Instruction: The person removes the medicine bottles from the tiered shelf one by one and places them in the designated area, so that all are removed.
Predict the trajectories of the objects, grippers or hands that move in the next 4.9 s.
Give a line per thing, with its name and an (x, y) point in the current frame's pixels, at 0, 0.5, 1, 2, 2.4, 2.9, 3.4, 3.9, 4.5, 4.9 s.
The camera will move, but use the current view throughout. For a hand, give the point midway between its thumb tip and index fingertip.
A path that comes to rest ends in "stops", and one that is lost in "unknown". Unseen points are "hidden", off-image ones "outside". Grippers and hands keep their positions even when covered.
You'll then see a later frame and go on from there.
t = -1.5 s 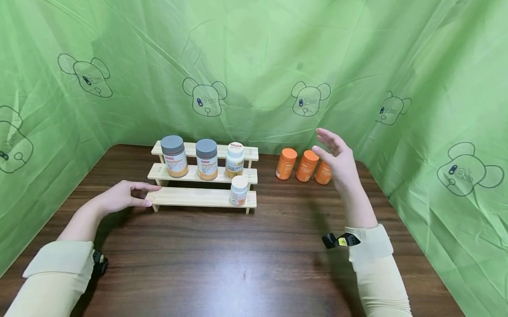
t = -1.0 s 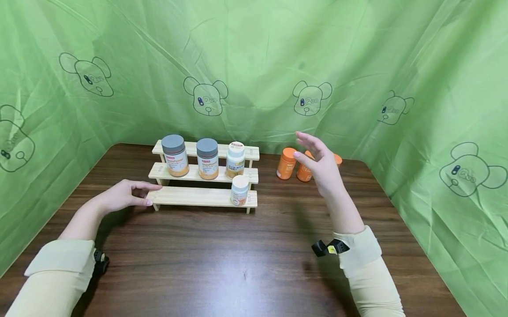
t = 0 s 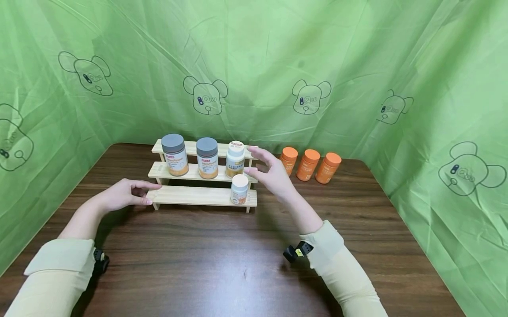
white bottle with yellow and blue label: (236, 158) (236, 158) (235, 158) (238, 160) (247, 158) (259, 159) (275, 162) (288, 166) (293, 174) (288, 181)
right hand: (245, 158) (235, 155) (234, 153) (239, 154) (248, 151) (263, 150) (279, 152) (294, 157) (298, 166) (292, 172)

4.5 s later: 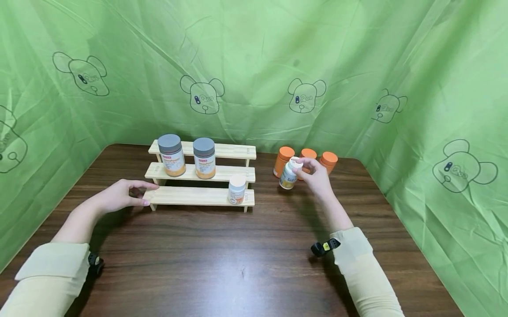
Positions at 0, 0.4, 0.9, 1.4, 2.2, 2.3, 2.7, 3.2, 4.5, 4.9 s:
white bottle with yellow and blue label: (291, 173) (285, 180) stops
right hand: (295, 165) (289, 172) (287, 173) (292, 167) (288, 153) (287, 151) (276, 147) (252, 149) (209, 147) (202, 148)

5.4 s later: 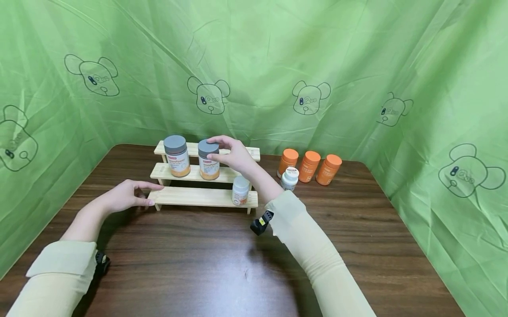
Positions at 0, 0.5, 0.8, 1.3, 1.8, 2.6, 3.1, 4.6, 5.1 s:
gray-lidded supplement jar: (209, 159) (209, 160) (209, 159) (214, 154) (226, 145) (254, 139) (277, 138) (320, 175) (312, 183)
right hand: (204, 148) (204, 148) (206, 146) (210, 140) (224, 128) (256, 120) (283, 120) (329, 163) (320, 171)

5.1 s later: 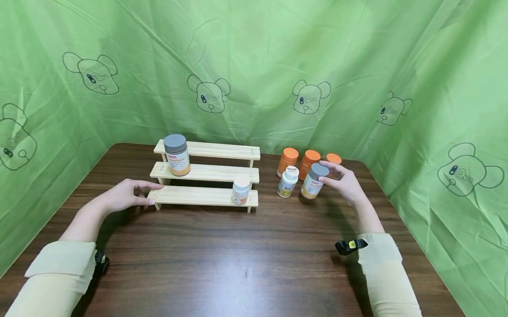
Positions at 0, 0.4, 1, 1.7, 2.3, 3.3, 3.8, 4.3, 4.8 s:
right hand: (320, 170) (316, 173) (315, 174) (319, 163) (309, 151) (269, 139) (237, 138) (206, 144) (187, 145)

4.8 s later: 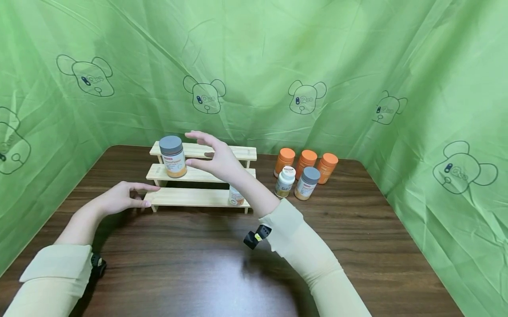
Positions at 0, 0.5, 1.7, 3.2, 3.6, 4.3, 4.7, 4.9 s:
gray-lidded supplement jar: (173, 157) (173, 157) (174, 156) (184, 156) (190, 151) (205, 150) (221, 148) (228, 147)
right hand: (182, 147) (171, 147) (168, 142) (176, 142) (184, 137) (200, 133) (218, 131) (228, 130)

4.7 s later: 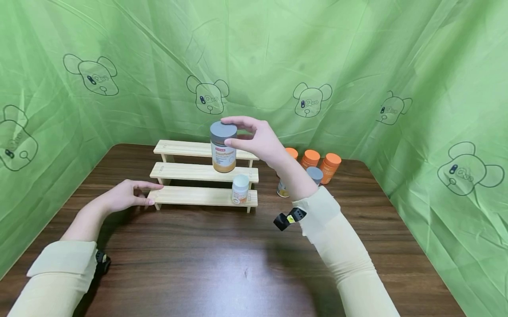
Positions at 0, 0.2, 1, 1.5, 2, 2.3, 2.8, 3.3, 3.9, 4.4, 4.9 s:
gray-lidded supplement jar: (224, 147) (231, 146) (277, 149) (304, 155) (327, 164) (337, 170) (338, 176) (336, 181) (334, 185) stops
right hand: (221, 130) (231, 129) (282, 133) (311, 141) (336, 152) (346, 158) (347, 164) (343, 171) (341, 176) (341, 175) (346, 166)

